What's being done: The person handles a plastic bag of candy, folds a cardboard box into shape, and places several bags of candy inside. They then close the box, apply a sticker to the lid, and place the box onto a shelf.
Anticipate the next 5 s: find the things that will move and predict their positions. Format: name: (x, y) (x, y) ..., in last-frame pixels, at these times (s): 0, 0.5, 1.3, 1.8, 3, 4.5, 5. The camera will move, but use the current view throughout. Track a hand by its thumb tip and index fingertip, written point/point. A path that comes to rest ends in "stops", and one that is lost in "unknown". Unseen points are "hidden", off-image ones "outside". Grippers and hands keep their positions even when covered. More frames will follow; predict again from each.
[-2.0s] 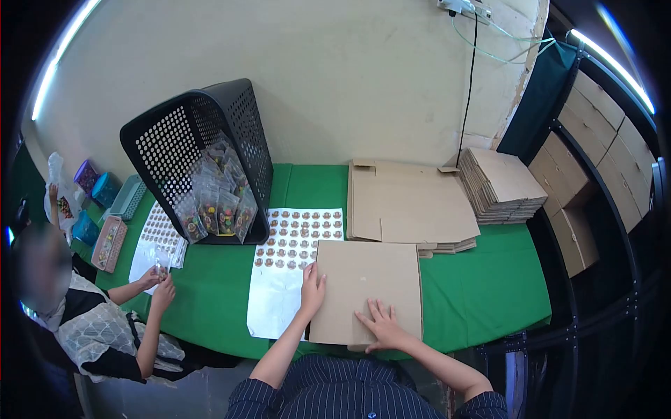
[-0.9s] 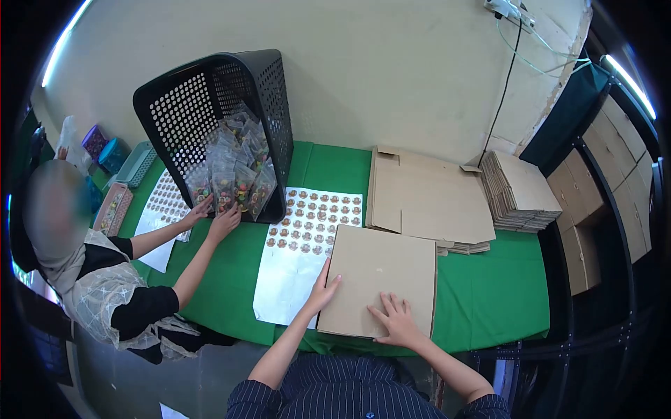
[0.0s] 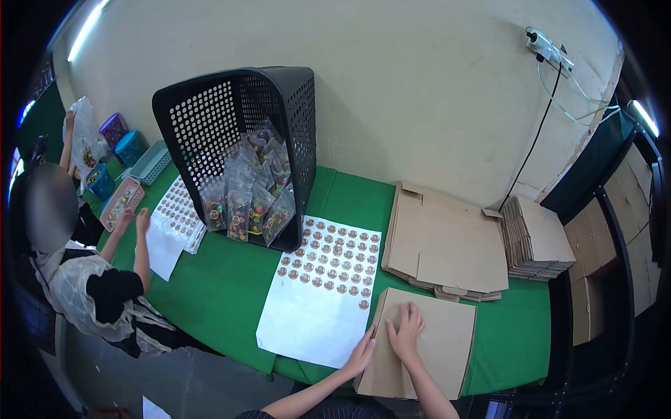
round sticker: (364, 305) (364, 305) (363, 304) (362, 305) (354, 308) (406, 375) (406, 373)
left hand: (376, 342)/(371, 327) (363, 311)/(361, 300) (365, 310)/(362, 301) (364, 309)/(362, 298) (356, 305)/(357, 304) (403, 400)/(420, 387) (402, 401)/(420, 388)
right hand: (389, 324)/(403, 308) (387, 315)/(396, 300) (388, 313)/(399, 297) (387, 313)/(399, 297) (387, 313)/(398, 298) (419, 390)/(416, 396) (420, 390)/(418, 398)

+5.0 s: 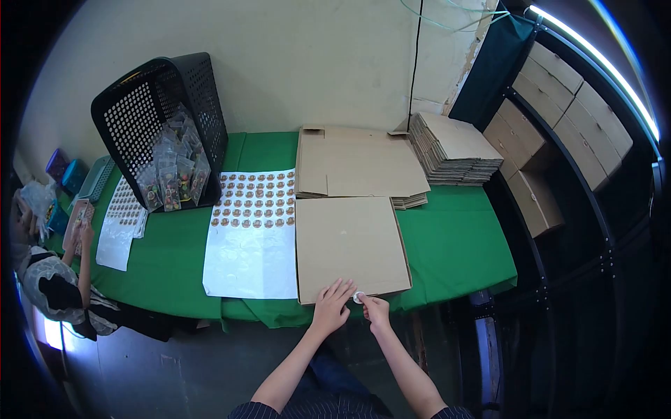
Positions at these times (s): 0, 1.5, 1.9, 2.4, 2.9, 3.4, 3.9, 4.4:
closed cardboard box: (350, 248) (350, 248) (350, 248) (350, 248) (350, 248) (350, 247) (428, 235) (549, 230)
round sticker: (359, 297) (359, 296) (360, 294) (358, 295) (357, 295) (556, 185) stops
left hand: (345, 308)/(355, 287) (349, 303)/(355, 297) (355, 299)/(354, 292) (356, 301)/(355, 293) (356, 301)/(353, 289) (316, 278)/(301, 268) (402, 270)/(378, 261) (531, 235)/(520, 220)
right hand: (360, 294)/(363, 304) (367, 301)/(366, 297) (366, 301)/(365, 297) (365, 301)/(366, 298) (367, 308)/(364, 295) (396, 277)/(409, 265) (476, 282)/(478, 265) (562, 284)/(560, 276)

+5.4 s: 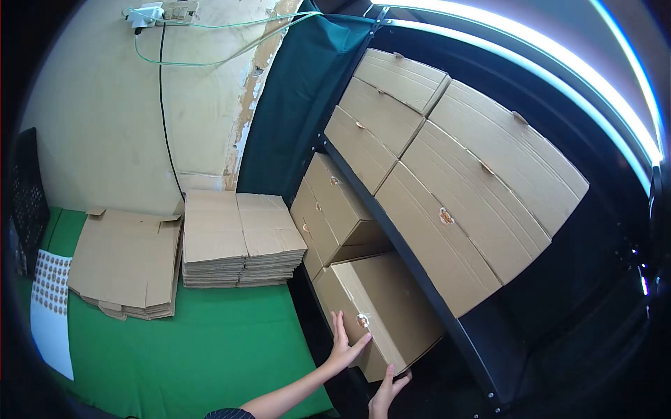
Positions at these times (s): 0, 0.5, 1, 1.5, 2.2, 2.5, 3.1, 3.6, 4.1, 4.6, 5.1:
closed cardboard box: (386, 309) (381, 299) (380, 297) (376, 297) stops
foldable cardboard box blank: (126, 259) (126, 259) (126, 259) (126, 259) (126, 259) (126, 259) (126, 259) (126, 259) (124, 258) (119, 261) (91, 336)
left hand: (370, 338)/(338, 312) (375, 315)/(343, 296) unknown
right hand: (391, 367)/(411, 363) (376, 348)/(393, 330) (379, 347)/(394, 329) (379, 346)/(395, 328) (362, 385)/(383, 364) (301, 385)/(300, 370) (135, 395)/(130, 389) (74, 349)/(73, 343) (75, 299)/(79, 278) (78, 306)/(72, 287) unknown

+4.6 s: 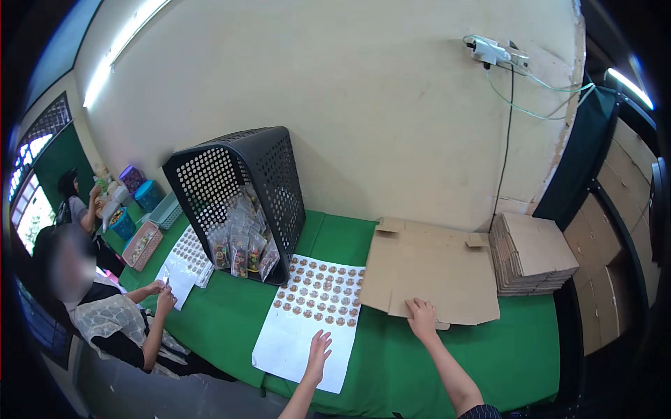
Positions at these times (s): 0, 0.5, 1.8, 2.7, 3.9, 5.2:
foldable cardboard box blank: (430, 272) (385, 344) (366, 366) (365, 371) (361, 341) (360, 358)
left hand: (321, 337)/(321, 332) (303, 373)/(303, 361) (311, 414)/(303, 394) outside (311, 416)/(307, 404) (286, 407)/(277, 388)
right hand: (409, 321)/(408, 303) (351, 408)/(361, 384) outside outside (399, 290)/(413, 269) outside/(425, 414)

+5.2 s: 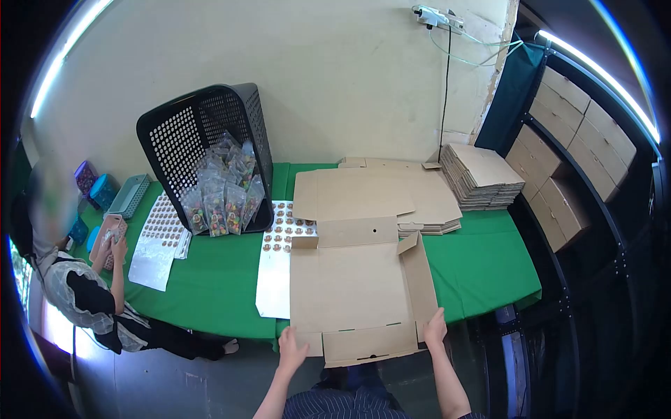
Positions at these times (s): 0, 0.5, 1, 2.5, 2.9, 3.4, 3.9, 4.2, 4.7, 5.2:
left hand: (310, 347)/(294, 329) (322, 361)/(294, 332) (310, 334)/(301, 328) (313, 328)/(306, 328) (314, 330)/(307, 329) (314, 331)/(307, 330) (315, 329)/(308, 331) (315, 332)/(308, 335) (298, 335)/(305, 334) (307, 335)/(303, 330)
right hand: (426, 324)/(439, 312) (409, 328)/(428, 313) (408, 325)/(409, 323) (406, 327)/(408, 324) (407, 327)/(407, 324) (406, 328)/(407, 325) (406, 327)/(407, 325) (406, 327)/(404, 327) stops

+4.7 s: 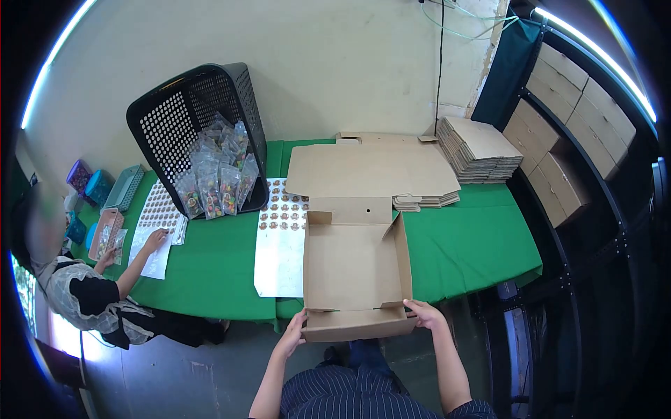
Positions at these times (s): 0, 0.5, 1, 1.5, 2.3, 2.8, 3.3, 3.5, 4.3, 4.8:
foldable cardboard box blank: (354, 264) (353, 256) (355, 249) (352, 245) (362, 244) (359, 239) (350, 236) stops
clear plastic bag of candy: (229, 191) (229, 191) (229, 191) (229, 191) (229, 191) (229, 191) (229, 191) (229, 191) (228, 191) (226, 213)
left hand: (298, 313)/(305, 312) (306, 313)/(303, 308) (331, 312)/(319, 292) (346, 305)/(339, 301) (346, 302)/(317, 274) (336, 290)/(315, 265) (299, 263)/(282, 250) (254, 248)/(240, 237) (181, 270)/(178, 265) (215, 240)/(222, 241)
right hand: (405, 301)/(403, 303) (409, 298)/(405, 304) (410, 279)/(422, 273) (373, 305)/(375, 294) (415, 287)/(423, 244) (401, 283)/(410, 250) (366, 245)/(374, 225) (298, 231)/(300, 220) (230, 211)/(234, 213) (245, 233)/(246, 234)

